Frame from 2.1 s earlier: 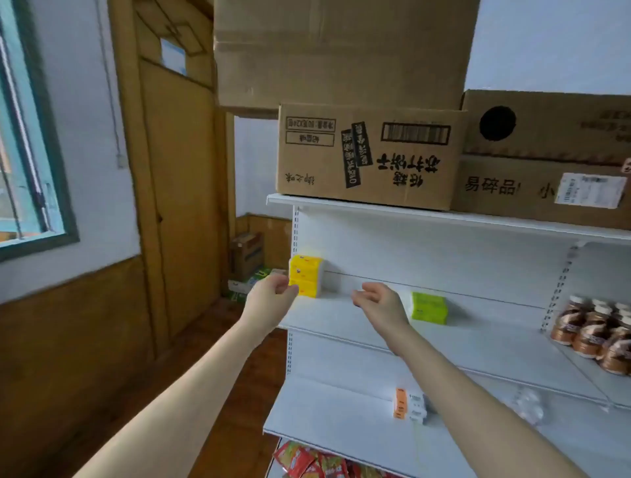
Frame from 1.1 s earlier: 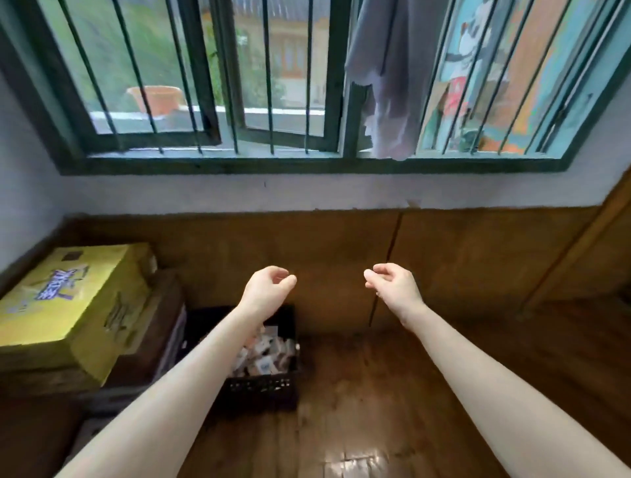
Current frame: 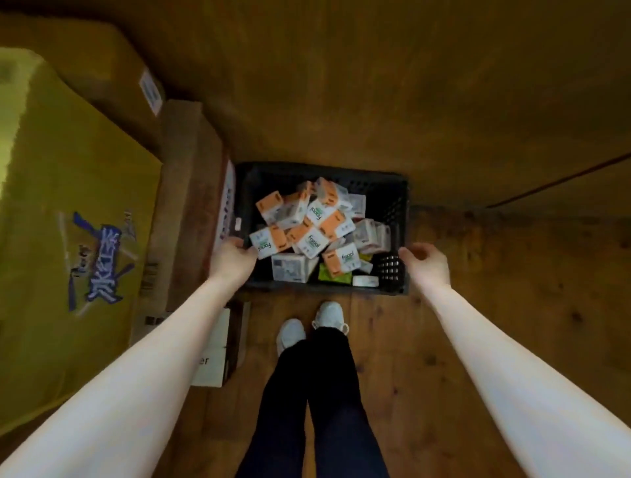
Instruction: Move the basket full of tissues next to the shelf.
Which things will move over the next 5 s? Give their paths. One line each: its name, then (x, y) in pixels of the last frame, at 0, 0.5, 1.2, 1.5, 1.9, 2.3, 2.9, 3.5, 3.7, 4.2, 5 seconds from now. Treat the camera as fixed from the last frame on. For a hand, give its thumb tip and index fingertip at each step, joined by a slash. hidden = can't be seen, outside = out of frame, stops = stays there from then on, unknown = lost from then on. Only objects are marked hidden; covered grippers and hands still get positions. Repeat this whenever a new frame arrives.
dark gray plastic basket: (320, 229) (322, 226) (324, 231) (342, 249) (390, 314) (483, 448) outside outside outside outside outside
left hand: (253, 245)/(244, 242) (249, 237)/(244, 241) (237, 233)/(231, 231) (242, 233)/(237, 231) (285, 244)/(280, 236) (399, 336)/(392, 316) (525, 473)/(511, 445) (575, 470)/(557, 445) outside/(552, 456) outside/(502, 468) outside
right hand: (402, 246)/(407, 246) (386, 230)/(393, 229) (410, 244)/(413, 241) (443, 270)/(447, 267) (513, 392)/(519, 387) outside outside outside outside outside outside

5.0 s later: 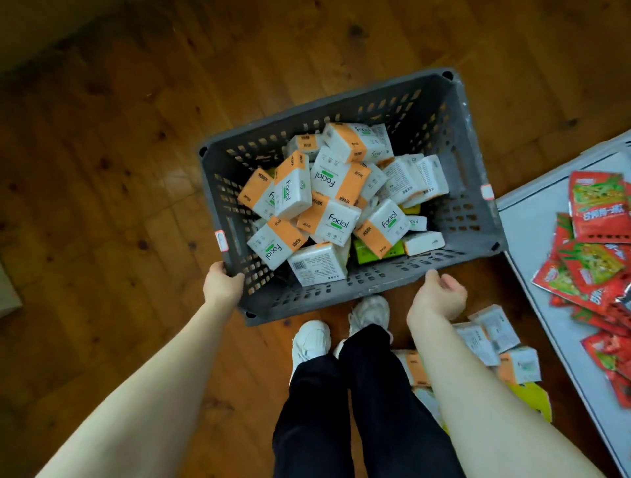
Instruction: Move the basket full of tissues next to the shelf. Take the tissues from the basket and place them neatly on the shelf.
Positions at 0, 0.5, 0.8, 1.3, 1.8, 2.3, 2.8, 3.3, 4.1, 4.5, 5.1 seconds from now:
dark gray plastic basket: (350, 202) (363, 204) (379, 201) (394, 210) (394, 209) (393, 214) stops
orange and white tissue pack: (292, 185) (292, 185) (292, 185) (292, 185) (292, 185) (292, 185) (292, 185) (334, 202) (410, 197) outside outside
left hand: (241, 274)/(230, 266) (254, 298)/(250, 282) (285, 304)/(277, 290) (290, 301)/(283, 287) (292, 300)/(283, 285) (299, 310)/(283, 297) (343, 289)/(323, 272) (312, 218)/(308, 210) (385, 168)/(361, 169) outside outside
right hand: (431, 271)/(440, 277) (402, 274)/(413, 272) (426, 266)/(436, 264) (436, 280)/(442, 277) (436, 280)/(447, 277) (437, 284)/(447, 284) (468, 305)/(467, 299) (363, 213)/(366, 213) (459, 216)/(451, 198) outside outside

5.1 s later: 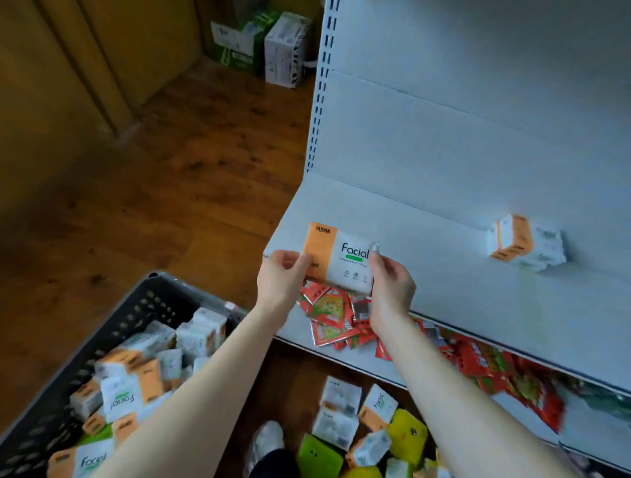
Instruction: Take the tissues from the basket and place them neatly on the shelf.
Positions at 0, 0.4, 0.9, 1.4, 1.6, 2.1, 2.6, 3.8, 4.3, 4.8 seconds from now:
orange and white tissue pack: (340, 258) (408, 248) (449, 254) (451, 246) (451, 248) (450, 254) (467, 238) (479, 241) (475, 257) (475, 257)
left hand: (306, 250)/(302, 257) (391, 242)/(383, 244) (432, 257)/(423, 256) (446, 226)/(448, 215) (452, 229)/(442, 221) (452, 276)/(442, 246) (455, 240)/(452, 228) (459, 238)/(446, 212) (331, 236)/(333, 224) (175, 351)/(181, 347)
right hand: (374, 246)/(367, 256) (420, 262)/(419, 251) (461, 263)/(462, 265) (481, 248)/(484, 247) (472, 257)/(475, 255) (465, 261)/(470, 242) (482, 263)/(484, 253) (531, 283)/(537, 273) (339, 235)/(335, 225) (184, 344)/(175, 348)

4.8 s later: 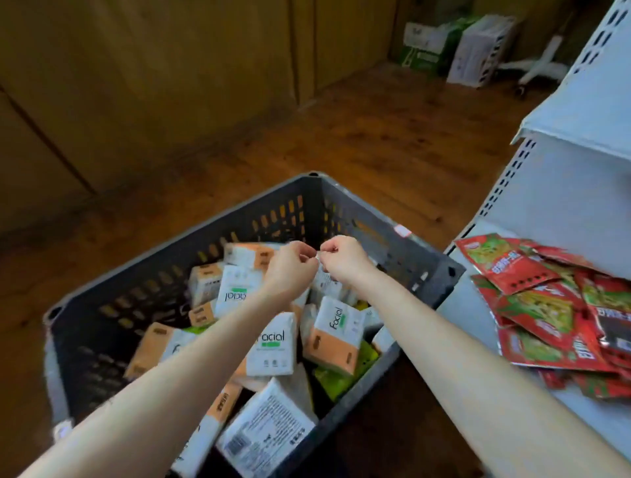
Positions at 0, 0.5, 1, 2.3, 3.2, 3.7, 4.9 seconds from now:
orange and white tissue pack: (335, 335) (340, 342) (392, 271) outside outside outside outside
orange and white tissue pack: (266, 345) (266, 345) hidden hidden hidden hidden (255, 353)
left hand: (312, 260)/(320, 260) (344, 335)/(332, 303) (368, 238)/(356, 231) outside outside outside (254, 333)/(236, 321)
right hand: (326, 257)/(313, 257) (366, 297)/(347, 306) (410, 257)/(409, 253) outside outside outside (276, 340)/(286, 336)

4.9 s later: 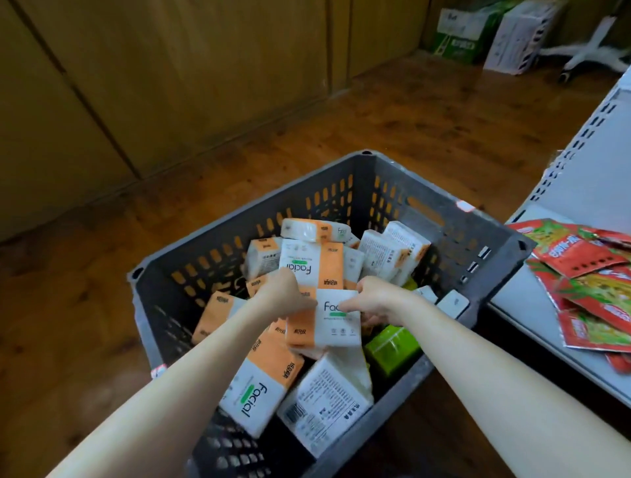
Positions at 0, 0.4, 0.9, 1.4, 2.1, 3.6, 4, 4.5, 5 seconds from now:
orange and white tissue pack: (323, 317) (387, 275) outside outside outside outside stops
orange and white tissue pack: (312, 264) (312, 264) (312, 264) (312, 264) (312, 264) (312, 264) (314, 264) (323, 245) (501, 174)
left hand: (316, 301)/(297, 290) (380, 262)/(351, 275) outside outside outside (558, 149)/(557, 150) (304, 244)/(289, 239) (313, 248)/(310, 254) (451, 179)/(450, 201)
right hand: (338, 308)/(345, 306) (384, 241)/(386, 230) outside outside outside (553, 161)/(533, 165) (351, 264)/(354, 272) (349, 249)/(355, 236) (550, 176)/(561, 169)

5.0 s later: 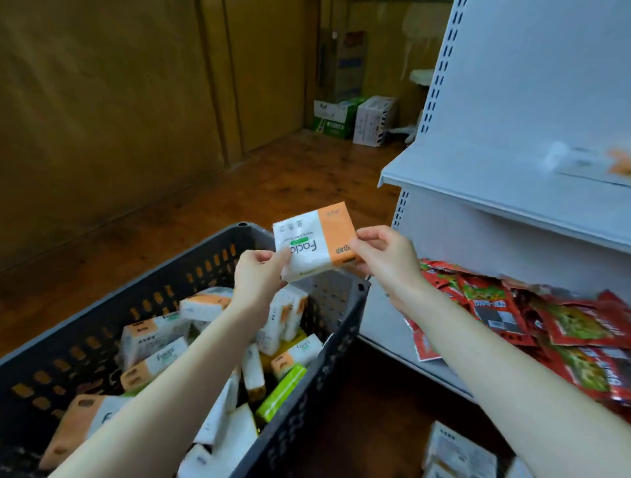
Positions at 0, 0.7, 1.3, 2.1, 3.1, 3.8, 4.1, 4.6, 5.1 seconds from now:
orange and white tissue pack: (315, 240) outside outside outside hidden hidden hidden (624, 142) (624, 142)
orange and white tissue pack: (215, 351) (215, 351) (215, 351) (215, 351) (215, 351) (223, 335) (254, 312) (388, 218) (533, 146)
left hand: (286, 247)/(286, 264) (559, 151)/(540, 136) (574, 143)/(565, 142) (587, 148)/(581, 150) (218, 294)/(218, 292) (211, 340)/(202, 348) (242, 309)/(229, 326) (352, 215)/(351, 216) (505, 140)/(477, 141)
right hand: (347, 238)/(351, 233) (619, 168)/(627, 149) outside outside (269, 299)/(269, 294) (240, 339)/(246, 338) (273, 295)/(276, 292) (424, 198)/(429, 203) (543, 165)/(549, 162)

